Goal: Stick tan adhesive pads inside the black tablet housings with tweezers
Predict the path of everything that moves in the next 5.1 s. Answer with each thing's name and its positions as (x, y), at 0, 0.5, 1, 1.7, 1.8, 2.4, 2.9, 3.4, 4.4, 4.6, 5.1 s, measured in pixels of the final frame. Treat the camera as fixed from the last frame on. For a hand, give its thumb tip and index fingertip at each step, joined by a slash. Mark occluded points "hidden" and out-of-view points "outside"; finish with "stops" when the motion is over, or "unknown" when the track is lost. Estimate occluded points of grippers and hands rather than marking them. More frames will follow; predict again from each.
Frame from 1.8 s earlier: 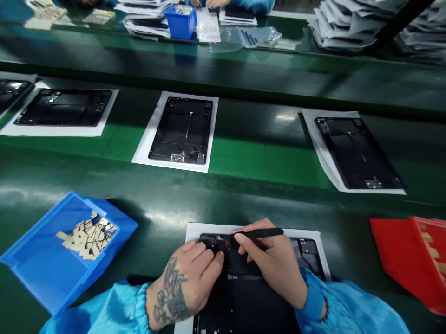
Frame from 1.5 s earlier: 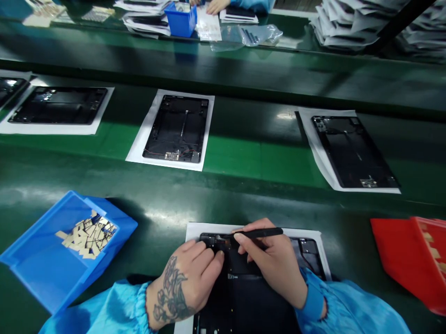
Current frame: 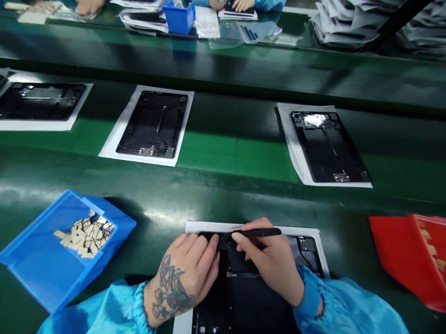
black tweezers: (255, 233) (249, 243) (260, 244) (261, 230) (260, 229) (260, 233) (263, 254) (255, 234) (262, 230) (266, 230) (297, 152)
left hand: (216, 254)/(220, 235) (215, 255)/(217, 235) (213, 254)/(216, 235) (212, 257)/(216, 235) (213, 257)/(216, 236) (215, 258)/(224, 237) (210, 250)/(227, 234) (212, 251)/(229, 236) (209, 252)/(227, 238) (211, 250)/(228, 240) (219, 242)/(224, 236)
right hand: (236, 233)/(239, 232) (229, 242)/(236, 241) (239, 241)/(244, 241) (241, 228)/(247, 230) (241, 226)/(248, 229) (244, 230)/(247, 232) (244, 254)/(245, 249) (240, 239)/(238, 239) (248, 230)/(242, 225) (254, 229)/(249, 225) (286, 161)/(279, 157)

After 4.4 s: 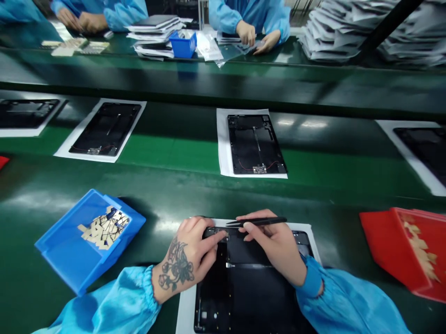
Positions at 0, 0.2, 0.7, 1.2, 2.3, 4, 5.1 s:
black tweezers: (258, 222) (260, 221) (287, 155) hidden hidden hidden (332, 265)
black tablet housing on white sheet: (255, 279) (255, 279) (255, 279) (252, 273) (246, 205) (190, 137) (190, 137)
black tablet housing on white sheet: (255, 144) (255, 144) (255, 144) (234, 142) (356, 134) (261, 268) (254, 260)
blue plastic parts bin: (91, 238) (91, 238) (91, 238) (91, 238) (91, 238) (91, 238) (108, 229)
left hand: (212, 244)/(227, 232) (213, 243)/(228, 233) (220, 235)/(225, 230) (216, 231)/(224, 230) (218, 148)/(216, 157) unknown
right hand: (245, 222)/(241, 219) (250, 220)/(247, 219) (278, 163)/(272, 160) (251, 141)/(260, 141) (386, 121)/(396, 124) (292, 246)/(284, 251) (323, 271)/(313, 256)

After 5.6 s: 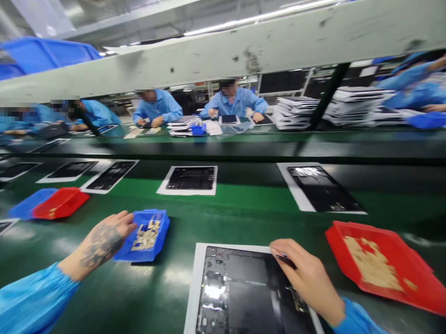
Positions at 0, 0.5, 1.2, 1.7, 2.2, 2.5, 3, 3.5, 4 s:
black tweezers: (286, 261) (325, 277) outside outside outside outside outside outside outside
small tan-backed adhesive pad: hidden (286, 261) (405, 275) (420, 276) (421, 274) (409, 273) (414, 273) (407, 267) (417, 271)
right hand: (278, 256)/(271, 253) (309, 279)/(296, 277) (428, 285)/(414, 286) (445, 287)/(427, 291) (440, 286)/(426, 290) (420, 279)/(412, 285) (424, 274)/(424, 288) (443, 272)/(433, 285) (425, 273)/(424, 285)

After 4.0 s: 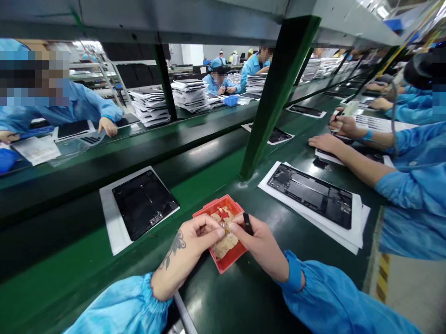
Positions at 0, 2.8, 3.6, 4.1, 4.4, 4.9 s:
black tweezers: (246, 224) hidden hidden outside outside outside
small tan-backed adhesive pad: (226, 227) outside hidden outside outside outside

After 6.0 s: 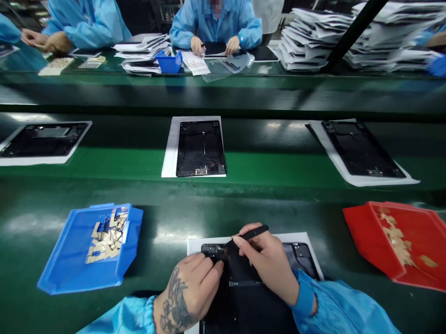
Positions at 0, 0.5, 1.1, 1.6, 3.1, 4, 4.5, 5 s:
black tweezers: (247, 236) (247, 235) (242, 251) (250, 240) (253, 238) (253, 247) (244, 271) (261, 259)
left hand: (216, 271)/(224, 265) (216, 268)/(223, 255) (215, 263)/(219, 249) (217, 268)/(221, 251) (218, 273)/(225, 256) (219, 274)/(229, 251) (218, 275)/(224, 257) (224, 283)/(233, 251)
right hand: (237, 236)/(239, 236) (236, 236)/(238, 237) (236, 249)/(237, 248) (238, 243)/(239, 244) (241, 238)/(244, 239) (242, 249)/(240, 244) (233, 267)/(226, 267) (248, 259)/(245, 257)

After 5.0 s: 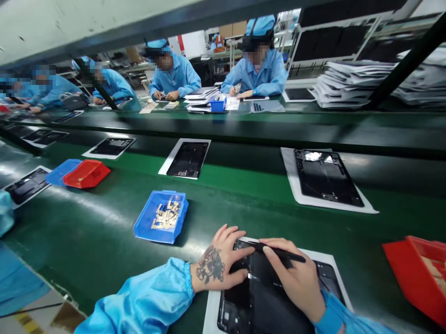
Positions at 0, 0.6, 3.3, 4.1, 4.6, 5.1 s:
black tweezers: (277, 250) (307, 265) outside (311, 256) (300, 244) (310, 259)
black tablet housing on white sheet: (326, 176) (326, 176) (350, 226) (286, 293) (264, 267) (264, 267)
left hand: (245, 275)/(255, 250) (267, 247)/(260, 251) (274, 183)/(288, 183) (236, 270)/(242, 278) (172, 218)/(175, 217) (173, 204)/(175, 204)
right hand: (267, 249)/(264, 246) (300, 253)/(283, 255) outside (310, 261)/(311, 267) (289, 241)/(289, 244) (297, 255)/(294, 251)

